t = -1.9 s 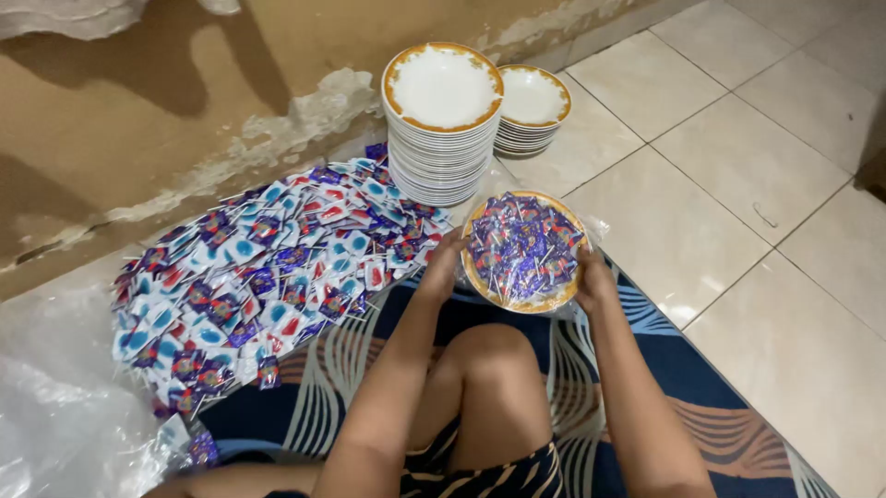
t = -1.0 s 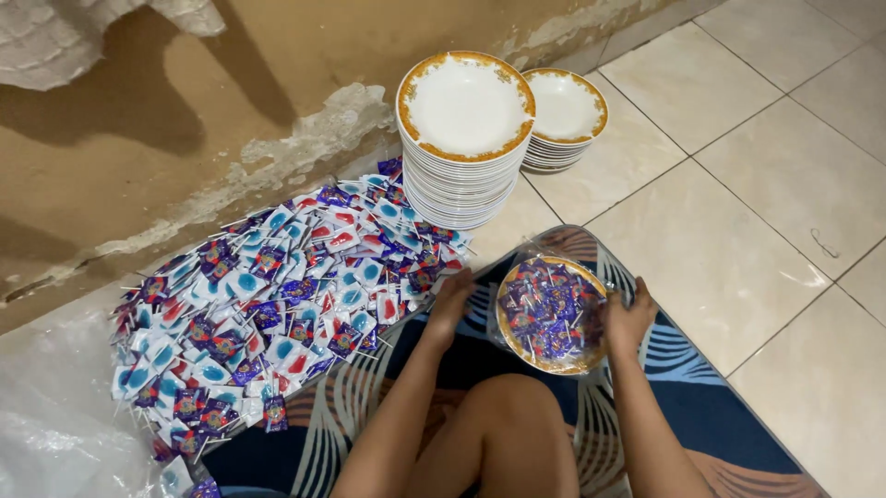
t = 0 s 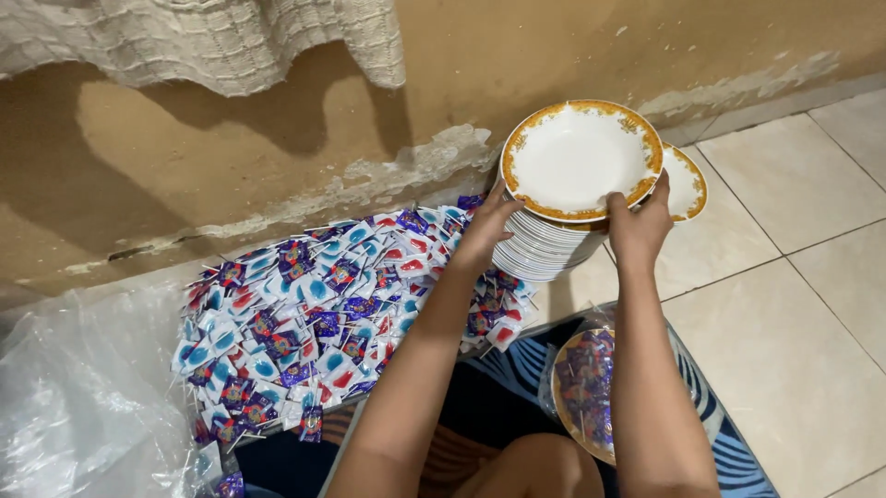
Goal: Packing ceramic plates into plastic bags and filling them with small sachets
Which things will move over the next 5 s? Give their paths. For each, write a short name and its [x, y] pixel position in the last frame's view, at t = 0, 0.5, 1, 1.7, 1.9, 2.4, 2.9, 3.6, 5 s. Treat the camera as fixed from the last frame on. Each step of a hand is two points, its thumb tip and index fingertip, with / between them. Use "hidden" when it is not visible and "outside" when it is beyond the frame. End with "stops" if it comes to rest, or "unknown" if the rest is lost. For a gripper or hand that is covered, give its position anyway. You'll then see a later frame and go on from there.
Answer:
white gold-rimmed plate: [581, 160] [428, 300] [351, 450] [353, 432] stops
clear plastic bag: hidden hidden hidden hidden [25, 489] [193, 362] [318, 379] [304, 377] [306, 361]
left hand: [525, 200]/[503, 178] [365, 265]/[371, 255] [301, 433]/[308, 421] [235, 452]/[214, 434] [174, 467]/[99, 436] [209, 473]/[240, 433] [260, 444]/[255, 410] [216, 431]/[173, 423] [280, 401]/[272, 394]
right hand: [616, 195]/[667, 169] [495, 291]/[519, 247] [390, 444]/[393, 388] [412, 413]/[417, 373] [417, 405]/[422, 371] [406, 407]/[411, 377] [409, 392]/[412, 364] [416, 391]/[416, 379] [406, 426]/[422, 420]

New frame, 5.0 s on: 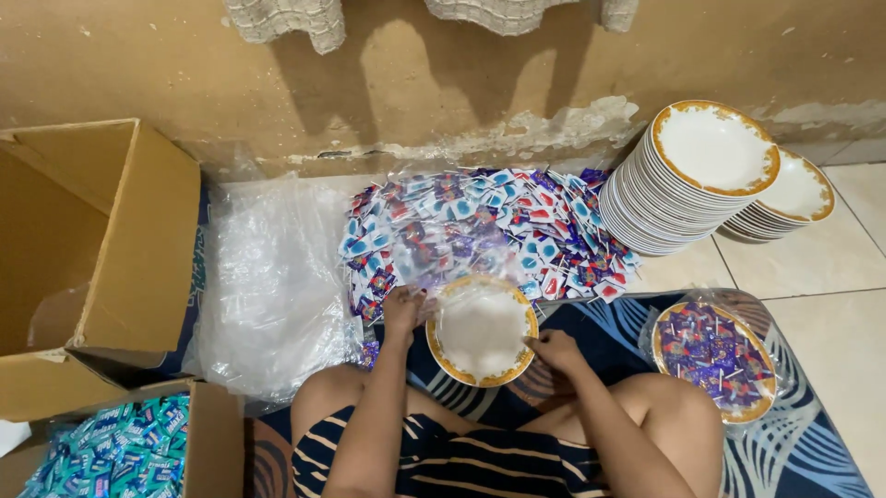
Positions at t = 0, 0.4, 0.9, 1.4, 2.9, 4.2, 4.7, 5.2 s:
white gold-rimmed plate: [482, 331] [498, 333] [498, 365] [494, 347] [503, 298] [485, 298] [485, 293] [479, 297]
clear plastic bag: [457, 263] [449, 252] [457, 250] [462, 253] [492, 267] [491, 308] [490, 319] [481, 316]
left hand: [430, 290]/[420, 287] [418, 283]/[409, 288] [419, 288]/[412, 290] [442, 321]/[434, 310] [453, 296]/[436, 277] [444, 304]/[434, 297] [464, 347]/[454, 345] [458, 315]/[434, 311]
right hand: [522, 339]/[531, 342] [540, 310]/[544, 309] [528, 325]/[525, 302] [531, 313]/[531, 299] [532, 331]/[545, 317] [519, 339]/[525, 332] [489, 333]/[487, 330] [470, 383]/[470, 364]

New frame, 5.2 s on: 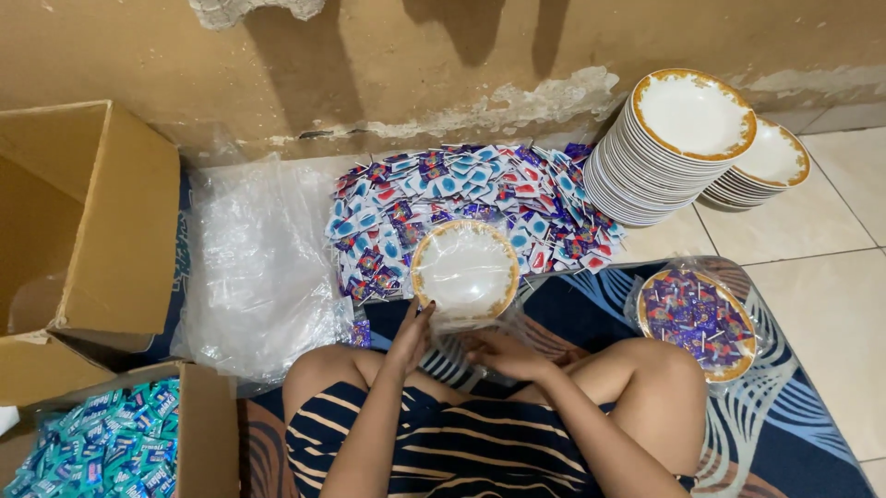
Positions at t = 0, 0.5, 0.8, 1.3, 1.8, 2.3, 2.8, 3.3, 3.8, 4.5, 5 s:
white gold-rimmed plate: [465, 273] [464, 273] [463, 274] [463, 273] [460, 284] [460, 285] [460, 285] [461, 281] [451, 289] stops
left hand: [445, 289]/[421, 288] [464, 340]/[456, 317] [439, 326]/[435, 323] [442, 322]/[445, 321] [417, 303]/[422, 303] [406, 294]/[412, 310] [409, 319]/[402, 312] [421, 328]/[421, 331] [409, 311]/[408, 319] [420, 328]/[411, 316] [433, 340]/[422, 323]
right hand: [459, 357]/[459, 340] [507, 348]/[514, 303] [520, 306]/[526, 297] [522, 293]/[518, 299] [505, 290]/[505, 304] [503, 305]/[509, 295] [521, 306]/[524, 292] [514, 299]/[520, 304] [511, 304]/[519, 309] [505, 308]/[510, 298] [517, 291]/[523, 298]

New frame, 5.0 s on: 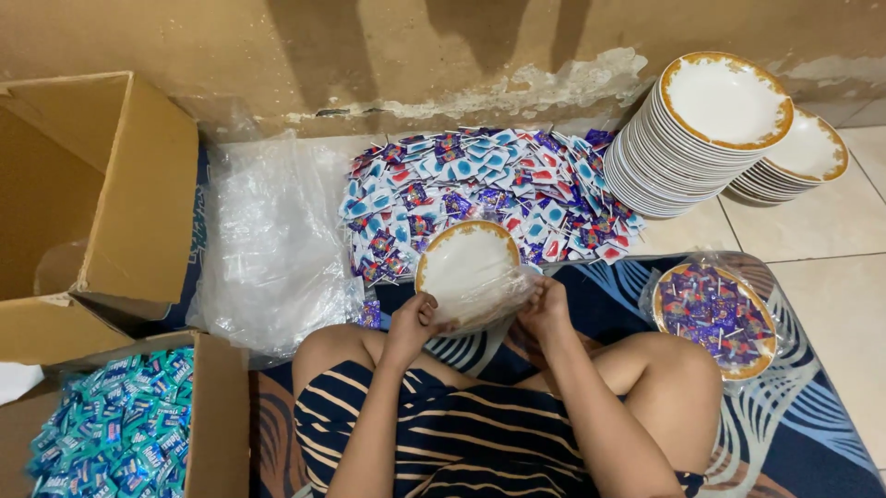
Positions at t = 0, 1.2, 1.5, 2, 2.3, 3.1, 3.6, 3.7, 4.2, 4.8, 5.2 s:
white gold-rimmed plate: [468, 275] [472, 270] [477, 268] [481, 279] [480, 279] [475, 279] [511, 311] [518, 318] [485, 296] [484, 287] [484, 287]
clear plastic bag: [472, 279] [473, 271] [478, 272] [483, 282] [480, 284] [478, 281] [512, 312] [519, 318] [485, 297] [484, 288] [486, 288]
left hand: [446, 325]/[435, 307] [429, 299]/[421, 300] [437, 320]/[429, 304] [435, 307]/[436, 305] [430, 285]/[429, 296] [424, 288]/[408, 285] [458, 310]/[458, 307] [470, 330]/[465, 319] [432, 300]/[428, 290] [433, 290]/[430, 279] [425, 291]/[424, 277]
right hand: [532, 280]/[538, 287] [524, 284]/[538, 275] [537, 274]/[540, 272] [536, 272]/[543, 280] [531, 277]/[530, 289] [535, 271]/[552, 271] [574, 294]/[572, 297] [575, 297]/[576, 300] [536, 287]/[540, 282] [542, 274]/[542, 272] [561, 285]/[550, 277]

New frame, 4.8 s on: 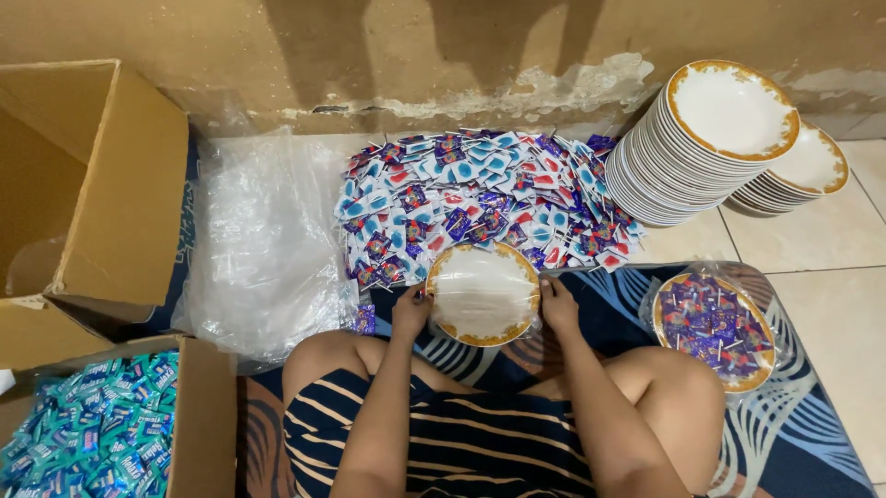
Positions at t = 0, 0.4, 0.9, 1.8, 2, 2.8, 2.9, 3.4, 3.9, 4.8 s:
small purple sachet: hidden hidden [550, 293] [494, 343] [486, 340] [491, 273] stops
small purple sachet: hidden hidden hidden [410, 290] [410, 290] [410, 288] [410, 290] [406, 295] [442, 307] [482, 294]
left hand: [429, 295]/[427, 283] [421, 296]/[420, 281] [409, 300]/[400, 288] [445, 333]/[452, 324] [445, 328]/[462, 296] [402, 290]/[407, 282] [390, 298]/[396, 288] [413, 316]/[414, 303] [443, 312]/[446, 304] [421, 328]/[406, 304]
right hand: [541, 281]/[540, 279] [559, 293]/[549, 284] [560, 291]/[559, 286] [499, 336]/[492, 331] [502, 332]/[492, 315] [462, 319]/[479, 303] [458, 312]/[479, 300] [487, 335]/[481, 323] [503, 325]/[496, 298] [470, 338]/[477, 312]

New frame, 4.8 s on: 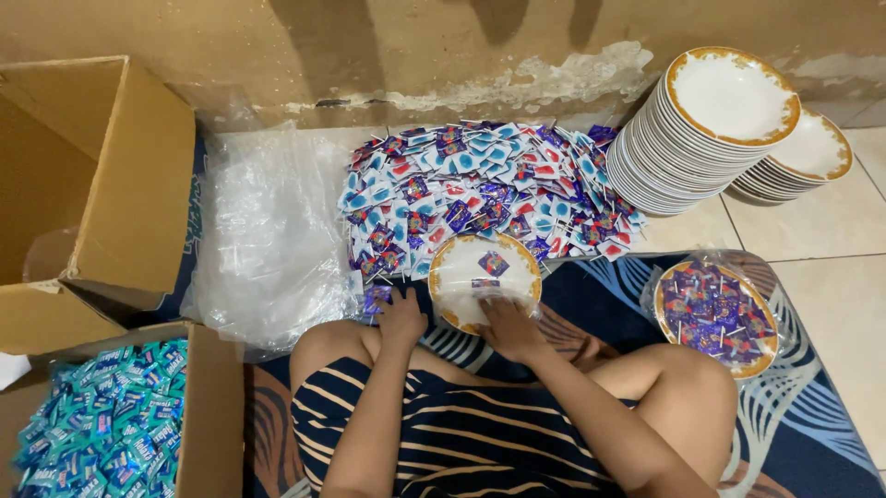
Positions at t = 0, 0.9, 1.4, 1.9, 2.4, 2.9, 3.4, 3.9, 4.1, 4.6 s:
small purple sachet: [375, 299] [403, 281] [458, 311] [465, 290] [472, 268] stops
small purple sachet: hidden hidden hidden hidden hidden [411, 276] [458, 310] [479, 299] [476, 289] [470, 280]
left hand: [425, 317]/[410, 295] [414, 288]/[406, 273] [441, 297]/[440, 293] [410, 287]/[397, 255] [399, 292]/[395, 280] [410, 280]/[406, 261] [443, 294]/[445, 302] [426, 300]/[423, 279] [423, 301]/[417, 270] [407, 295]/[400, 288]
right hand: [473, 327]/[480, 301] [513, 300]/[503, 291] [481, 320]/[478, 314] [473, 331]/[473, 309] [446, 313]/[461, 301] [499, 312]/[496, 306] [483, 323]/[478, 313] [481, 332]/[481, 309] [465, 324]/[470, 301] [479, 323]/[473, 307]

